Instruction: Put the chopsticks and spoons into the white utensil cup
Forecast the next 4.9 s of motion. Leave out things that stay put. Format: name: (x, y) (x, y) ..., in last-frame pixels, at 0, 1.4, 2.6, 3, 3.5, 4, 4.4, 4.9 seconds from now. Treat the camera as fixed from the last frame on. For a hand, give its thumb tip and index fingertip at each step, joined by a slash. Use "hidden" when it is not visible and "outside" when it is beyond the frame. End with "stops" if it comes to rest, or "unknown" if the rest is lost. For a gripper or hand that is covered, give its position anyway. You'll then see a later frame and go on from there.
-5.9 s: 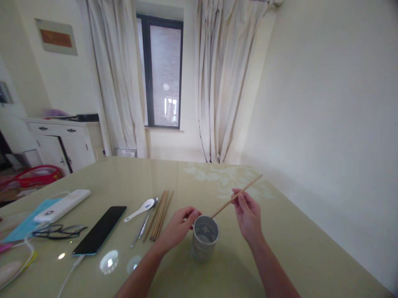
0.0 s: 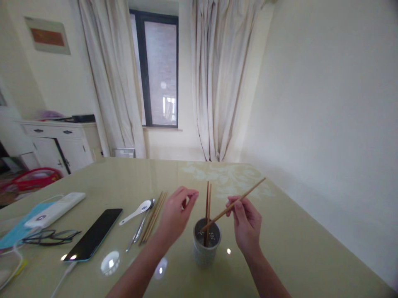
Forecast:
wooden chopstick: (233, 204) (212, 213) hidden hidden hidden hidden hidden hidden
wooden chopstick: hidden (172, 193) (205, 213) hidden hidden hidden hidden hidden
wooden chopstick: hidden hidden (153, 218) (160, 215) (167, 213) (204, 208) (222, 208) (226, 209)
left hand: (194, 196)/(197, 199) (172, 189)/(171, 189) (207, 214)/(206, 218) (163, 205)/(165, 206) (163, 210)/(164, 214) (191, 219)/(198, 214) (194, 221)/(199, 210) (196, 212)/(200, 211)
right hand: (235, 201)/(228, 200) (215, 202)/(211, 213) (211, 204)/(211, 216) (216, 202)/(213, 216) (220, 199)/(211, 208) (218, 214)/(212, 207) (236, 203)/(228, 205) (230, 196)/(224, 197)

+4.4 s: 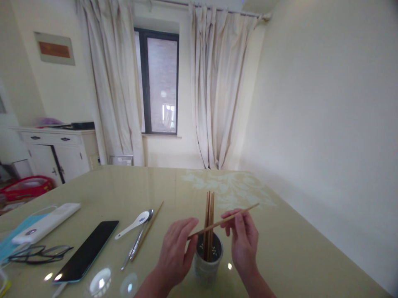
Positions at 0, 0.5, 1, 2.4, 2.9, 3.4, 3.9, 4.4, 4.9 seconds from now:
wooden chopstick: (224, 221) (228, 221) (216, 227) hidden hidden hidden hidden hidden hidden
wooden chopstick: (147, 231) (147, 231) (147, 231) (178, 206) (242, 218) (226, 221) (219, 222) stops
left hand: (194, 234)/(199, 222) (197, 224)/(200, 222) (200, 226)/(205, 226) (179, 211)/(180, 207) (202, 230)/(207, 220) (203, 226)/(205, 223) (206, 228)/(209, 227) (209, 228)/(211, 230) (150, 211)/(148, 208)
right hand: (237, 214)/(229, 217) (231, 207)/(225, 207) (212, 216)/(212, 221) (226, 214)/(219, 211) (248, 213)/(239, 217) (225, 210)/(224, 218) (218, 214)/(212, 218) (215, 219)/(215, 233) (214, 218)/(221, 236)

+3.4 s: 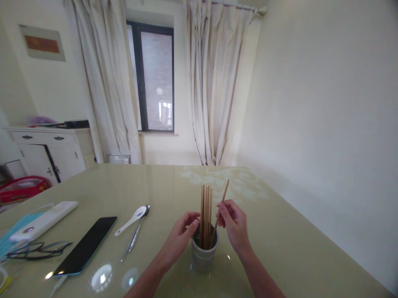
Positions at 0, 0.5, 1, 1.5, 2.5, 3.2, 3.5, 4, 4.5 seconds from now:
wooden chopstick: (220, 212) (213, 214) (212, 215) (213, 215) (215, 213) (215, 213) (215, 213) (215, 213) hidden
white ceramic spoon: (132, 219) (132, 219) (132, 219) (133, 218) (162, 200) (221, 212) (213, 216) (207, 233) (209, 239)
slim round-bowled metal spoon: (135, 234) (135, 234) (135, 234) (135, 234) (135, 234) (135, 234) (133, 225) (135, 225) (132, 218)
left hand: (199, 218)/(201, 216) (201, 220)/(205, 219) (204, 220)/(207, 222) (148, 206)/(146, 203) (157, 188)/(162, 184) (184, 192)/(183, 193) (143, 206)/(143, 204) (141, 211)/(142, 207) (135, 194)/(138, 191)
right hand: (219, 203)/(218, 210) (213, 206)/(207, 211) (210, 211)/(211, 224) (210, 211)/(216, 227) (228, 202)/(217, 205) (220, 208)/(225, 205) (213, 213)/(214, 209) (209, 221)/(207, 222) (212, 220)/(212, 229)

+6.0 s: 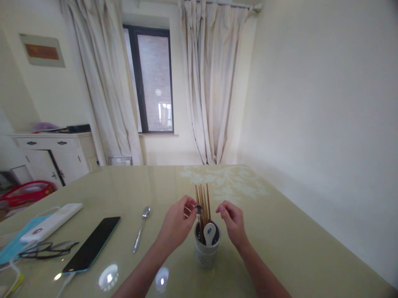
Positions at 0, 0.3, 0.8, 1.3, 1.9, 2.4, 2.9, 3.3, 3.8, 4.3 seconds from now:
oval metal spoon: (141, 229) (141, 229) (142, 223) (177, 207) (201, 202) (204, 216) (206, 220) (205, 225) (204, 220) (204, 220)
left hand: (197, 208)/(197, 209) (191, 206)/(190, 205) (148, 214)/(149, 210) (170, 183)/(166, 179) (191, 182)/(187, 182) (202, 198)/(203, 199) (204, 202)/(208, 205) (203, 210)/(208, 211) (193, 221)/(190, 201) (209, 254)/(203, 222)
right hand: (220, 204)/(218, 215) (217, 206)/(216, 216) (217, 206)/(216, 216) (222, 202)/(219, 213) (226, 201)/(221, 210) (225, 201)/(221, 211) (224, 202)/(221, 212) (216, 214)/(217, 223) (223, 218)/(219, 219) (215, 211)/(207, 213)

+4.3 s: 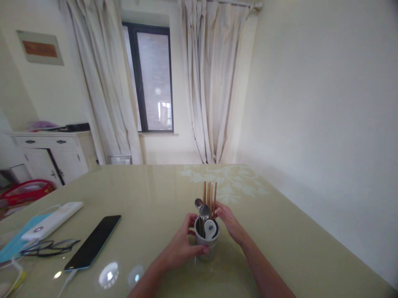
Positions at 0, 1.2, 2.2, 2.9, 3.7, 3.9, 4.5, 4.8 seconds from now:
white utensil cup: (206, 238) (206, 240) (206, 240) (208, 229) (228, 201) stops
left hand: (209, 252)/(203, 221) (213, 192)/(211, 192) (186, 201)/(194, 198) (208, 240)/(202, 218) (197, 218)/(192, 229) (194, 216)/(193, 229) (196, 220)/(192, 233) (203, 231)/(208, 230)
right hand: (215, 209)/(207, 212) (209, 204)/(209, 216) (218, 202)/(210, 214) (207, 247)/(200, 210) (225, 200)/(231, 190) (227, 198)/(234, 188) (220, 201)/(220, 195) (188, 235)/(183, 224)

